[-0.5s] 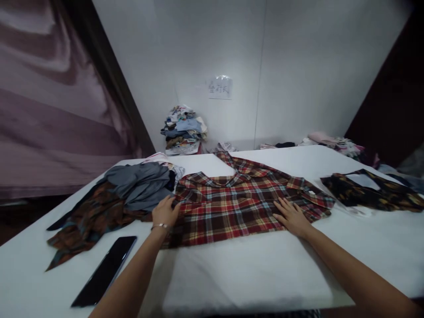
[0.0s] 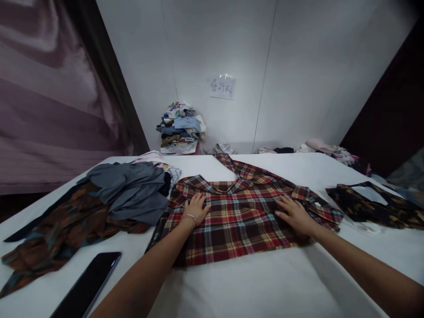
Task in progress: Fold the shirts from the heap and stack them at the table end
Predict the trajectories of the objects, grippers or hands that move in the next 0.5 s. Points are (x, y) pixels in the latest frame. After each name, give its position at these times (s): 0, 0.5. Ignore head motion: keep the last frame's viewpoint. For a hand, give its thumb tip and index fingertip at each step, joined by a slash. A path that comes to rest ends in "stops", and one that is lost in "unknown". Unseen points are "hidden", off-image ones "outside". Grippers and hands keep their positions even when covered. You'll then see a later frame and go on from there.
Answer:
right hand: (275, 211)/(272, 202) (233, 171)/(236, 169)

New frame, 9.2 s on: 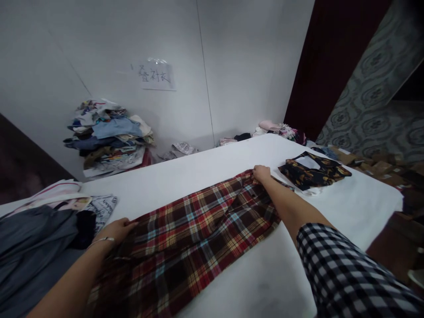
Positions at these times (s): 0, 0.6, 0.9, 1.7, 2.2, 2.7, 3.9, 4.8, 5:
red and brown plaid shirt: (195, 230) (193, 232) (197, 232) (195, 234) (200, 236) (193, 236) (222, 227) (235, 220) (234, 219)
left hand: (135, 221)/(129, 230) (170, 249)/(170, 241) (170, 247)/(169, 252) (164, 242)/(166, 241) (165, 271)/(168, 262) (127, 295)/(125, 287) (103, 301)/(95, 311) (154, 252)/(156, 242) (157, 258)/(150, 245)
right hand: (255, 170)/(254, 171) (246, 183)/(239, 181) (249, 186)/(243, 185) (225, 213)/(222, 212) (242, 223)/(236, 221) (262, 206)/(258, 204) (171, 273)/(173, 247) (188, 241)/(192, 224) (183, 248)/(187, 222)

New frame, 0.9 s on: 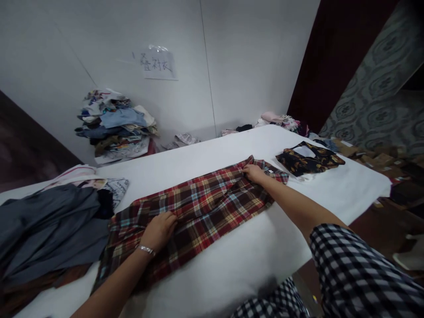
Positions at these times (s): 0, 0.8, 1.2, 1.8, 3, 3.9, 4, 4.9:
red and brown plaid shirt: (199, 210) (197, 211) (202, 212) (196, 212) (221, 206) (232, 200) (231, 199) (220, 207)
left hand: (176, 220)/(175, 224) (171, 214)/(173, 215) (173, 237)/(175, 231) (143, 253)/(140, 249) (124, 257)/(119, 264) (163, 222)/(165, 214) (166, 227)/(159, 218) (172, 240)/(167, 222)
right hand: (247, 173)/(241, 172) (224, 194)/(221, 194) (238, 203)/(233, 202) (257, 190)/(254, 189) (177, 240)/(178, 221) (191, 215)/(195, 203) (187, 221)/(190, 201) (152, 185)/(159, 186)

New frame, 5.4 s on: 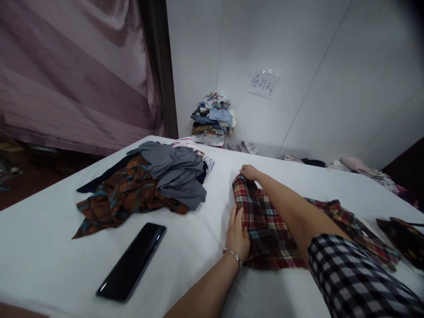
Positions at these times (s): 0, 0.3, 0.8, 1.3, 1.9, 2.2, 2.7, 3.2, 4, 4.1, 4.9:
red and brown plaid shirt: (278, 230) (278, 229) (280, 234) (294, 223) (296, 224) (338, 234) (332, 231) (320, 226) (317, 225) (315, 224) (297, 237)
left hand: (243, 230)/(242, 208) (242, 232)/(239, 207) (240, 217)/(229, 208) (238, 217)/(235, 207) (238, 214)/(239, 210) (308, 204)/(299, 199) (287, 231)/(279, 220) (283, 212)/(275, 212) (289, 207)/(282, 208) (289, 208)/(282, 207) (266, 215)/(264, 215)
right hand: (240, 171)/(240, 172) (245, 169)/(247, 172) (240, 170)/(239, 168) (242, 203)/(245, 193) (271, 232)/(269, 216) (316, 219)/(299, 216) (328, 237)/(318, 234) (331, 243)/(329, 229) (324, 230)/(322, 221) (321, 226)/(320, 218) (302, 240)/(297, 228)

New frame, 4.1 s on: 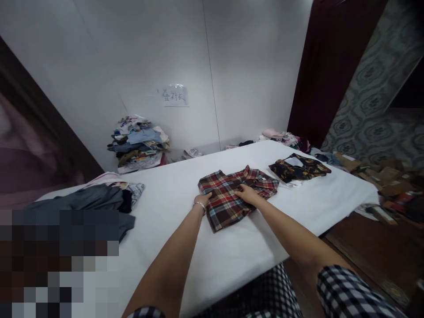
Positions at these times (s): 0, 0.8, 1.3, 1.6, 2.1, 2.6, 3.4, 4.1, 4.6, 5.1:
red and brown plaid shirt: (234, 193) (221, 211) stops
left hand: (213, 193)/(210, 194) (193, 209)/(192, 209) (186, 216)/(186, 219) (186, 198)/(180, 195) (198, 196)/(194, 197) (196, 193)/(191, 199) (207, 188)/(204, 192) (209, 215)/(203, 203) (196, 222)/(190, 216) (196, 232)/(189, 223)
right hand: (236, 193)/(237, 187) (222, 211)/(221, 203) (220, 213)/(221, 210) (220, 214)/(221, 211) (220, 214)/(221, 212) (220, 214)/(220, 212) (226, 209)/(228, 212) (218, 221)/(217, 205) (227, 232)/(224, 217) (234, 214)/(233, 212)

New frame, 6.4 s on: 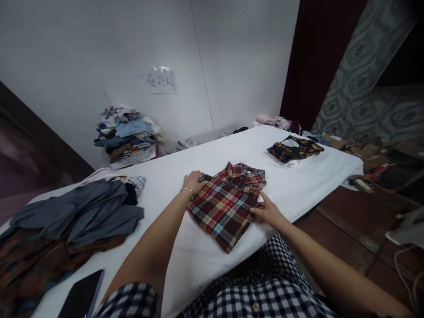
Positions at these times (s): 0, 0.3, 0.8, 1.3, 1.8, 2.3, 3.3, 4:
red and brown plaid shirt: (227, 201) (228, 202) (219, 190) (215, 178) (222, 202) (220, 204) (222, 204) (219, 207)
left hand: (206, 182)/(204, 175) (216, 185)/(214, 177) (206, 166)/(203, 166) (192, 209)/(186, 208) (197, 199)/(196, 206) (197, 210)/(194, 207) (192, 196)/(189, 196) (215, 202)/(206, 194)
right hand: (251, 207)/(259, 190) (251, 206)/(259, 187) (246, 181)/(248, 166) (252, 191)/(246, 175) (243, 189)/(242, 182) (242, 198)/(240, 189) (235, 183)/(233, 176) (224, 200)/(225, 186)

